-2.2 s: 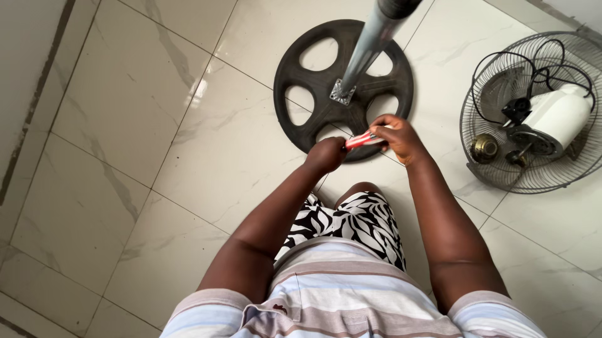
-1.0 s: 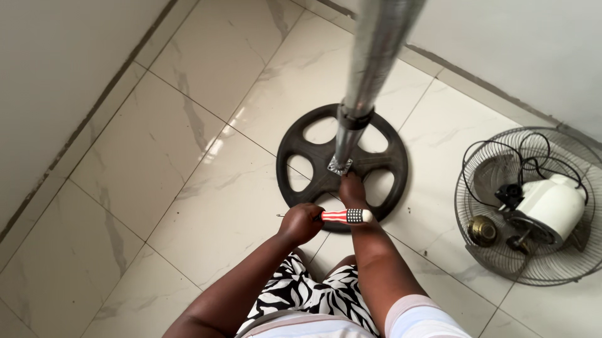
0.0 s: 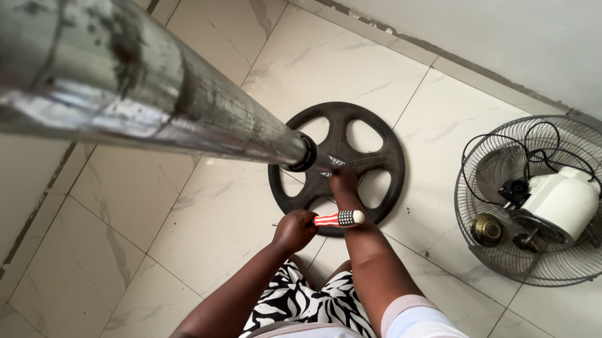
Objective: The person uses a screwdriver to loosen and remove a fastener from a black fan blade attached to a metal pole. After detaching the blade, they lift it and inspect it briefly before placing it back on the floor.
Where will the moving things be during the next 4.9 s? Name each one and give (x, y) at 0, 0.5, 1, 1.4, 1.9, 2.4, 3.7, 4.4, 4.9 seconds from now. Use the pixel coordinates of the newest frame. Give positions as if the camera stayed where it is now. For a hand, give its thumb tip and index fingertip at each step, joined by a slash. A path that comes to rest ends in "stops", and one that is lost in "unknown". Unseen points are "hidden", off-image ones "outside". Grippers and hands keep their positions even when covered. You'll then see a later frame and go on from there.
screwdriver with American flag handle: (324, 221) (323, 220) (321, 218) (321, 219) (319, 219) (320, 221) (348, 240) (350, 237) (379, 209)
left hand: (315, 227)/(316, 222) (314, 226)/(316, 220) (313, 227)/(315, 219) (314, 225)/(315, 218) (311, 226)/(314, 219) (313, 227)/(315, 221) (333, 241)/(339, 240) (336, 232)/(341, 233) (347, 171)/(307, 149)
right hand: (334, 172)/(334, 172) (338, 175)/(337, 173) (335, 178)/(336, 173) (335, 172)/(336, 173) (336, 170)/(337, 170) (334, 173)/(335, 172) (405, 217)/(407, 208) (383, 238)/(356, 235) (388, 219)/(387, 212)

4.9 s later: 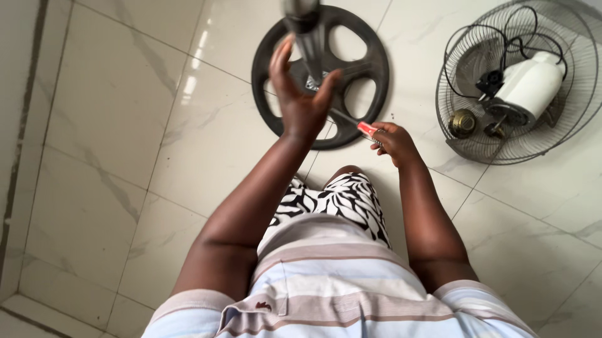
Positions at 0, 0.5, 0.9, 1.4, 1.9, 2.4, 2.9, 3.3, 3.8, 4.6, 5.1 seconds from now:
screwdriver with American flag handle: (363, 127) (367, 113) (364, 110) (355, 112) (353, 107) (353, 105) hidden hidden hidden hidden hidden
left hand: (336, 75)/(290, 49) (329, 48)/(308, 22) (333, 46)/(316, 34) (333, 77)/(343, 44) (356, 82)/(328, 36) (352, 84)/(355, 46) (357, 94)/(362, 56) (358, 97)/(361, 60) (359, 97)/(366, 59) stops
right hand: (372, 134)/(370, 129) (375, 117)/(377, 112) (370, 116)/(375, 110) (360, 120)/(365, 108) (354, 111)/(360, 100) (348, 112)/(348, 100) (340, 105)/(347, 87) (333, 94)/(344, 74) (332, 92)/(346, 68) (323, 103)/(327, 84) (331, 123)/(326, 101)

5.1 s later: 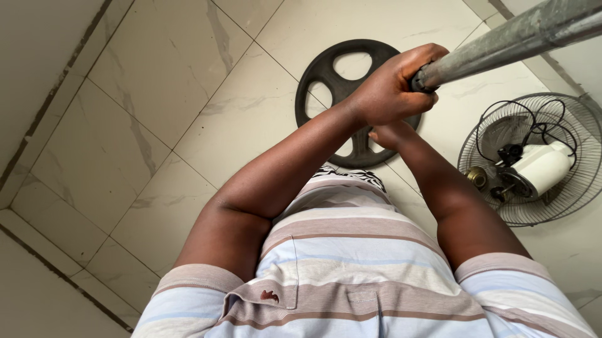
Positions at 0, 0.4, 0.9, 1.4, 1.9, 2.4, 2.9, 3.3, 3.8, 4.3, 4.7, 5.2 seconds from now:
left hand: (428, 99)/(450, 62) (430, 99)/(454, 65) (430, 101)/(453, 65) (432, 102)/(455, 67) (431, 102)/(454, 65) (431, 102)/(453, 65) (424, 99)/(443, 61) (417, 97)/(434, 67) (421, 97)/(441, 59) (422, 99)/(441, 61) stops
right hand: (365, 127)/(366, 104) (378, 103)/(390, 86) (366, 118)/(371, 99) (381, 107)/(392, 91) (377, 104)/(389, 86) (380, 109)/(390, 92) (380, 121)/(385, 104) (380, 117)/(389, 109) (379, 111)/(397, 100) (377, 101)/(386, 90) (369, 110)/(376, 92) (373, 113)/(379, 94)

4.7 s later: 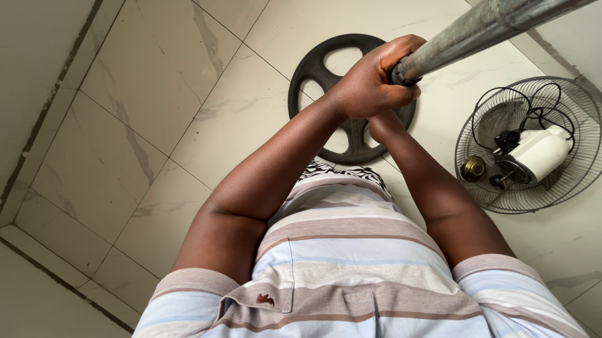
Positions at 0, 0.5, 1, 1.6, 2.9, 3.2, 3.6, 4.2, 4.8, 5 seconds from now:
left hand: (411, 93)/(430, 55) (414, 93)/(433, 54) (416, 95)/(435, 56) (412, 92)/(431, 51) (415, 85)/(421, 62) (417, 85)/(420, 65) (418, 85)/(424, 62) stops
right hand: (362, 105)/(367, 86) (365, 107)/(370, 88) (368, 105)/(374, 86) (370, 105)/(375, 85) (369, 111)/(370, 102) (375, 108)/(371, 93) (378, 111)/(369, 100) (368, 112)/(370, 105) (371, 112)/(369, 96) (369, 127)/(370, 99)

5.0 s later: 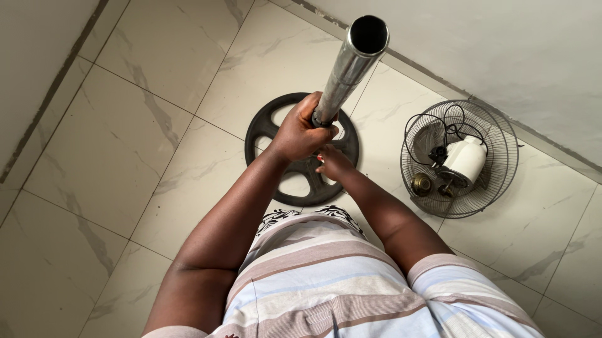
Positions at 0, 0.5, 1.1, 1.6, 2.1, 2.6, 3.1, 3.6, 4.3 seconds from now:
right hand: (319, 170)/(314, 146) (318, 157)/(320, 151) (338, 167)/(324, 160) (327, 162)/(325, 158) (327, 161)/(324, 156) (328, 160)/(325, 156) (327, 162)/(323, 157) (323, 162)/(317, 158) (322, 159)/(314, 150)

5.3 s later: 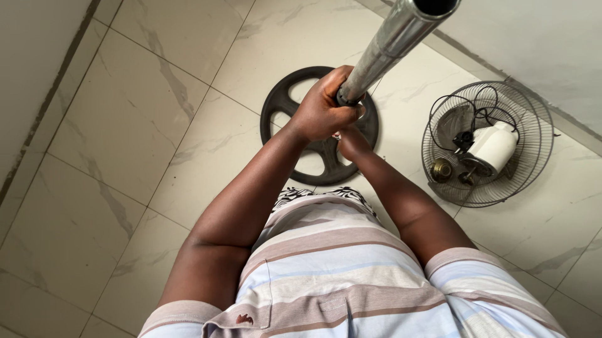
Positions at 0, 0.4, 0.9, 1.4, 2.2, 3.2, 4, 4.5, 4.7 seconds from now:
screwdriver with American flag handle: (337, 136) (336, 136) (339, 132) (335, 134) (339, 137) (348, 152) (307, 130) (311, 137) (315, 140)
left hand: (359, 112)/(363, 91) (358, 112)/(363, 86) (358, 111)/(364, 81) (355, 111)/(362, 82) (354, 109)/(359, 84) (345, 106)/(314, 72) (314, 130)/(310, 143) (315, 141)/(318, 136) (319, 144)/(321, 141)
right hand: (343, 135)/(330, 116) (337, 139)/(329, 122) (338, 129)/(338, 120) (332, 133)/(331, 127) (346, 143)/(341, 141) (335, 160)/(337, 154) (321, 149)/(316, 146) (319, 127)/(321, 126) (316, 119)/(316, 115)

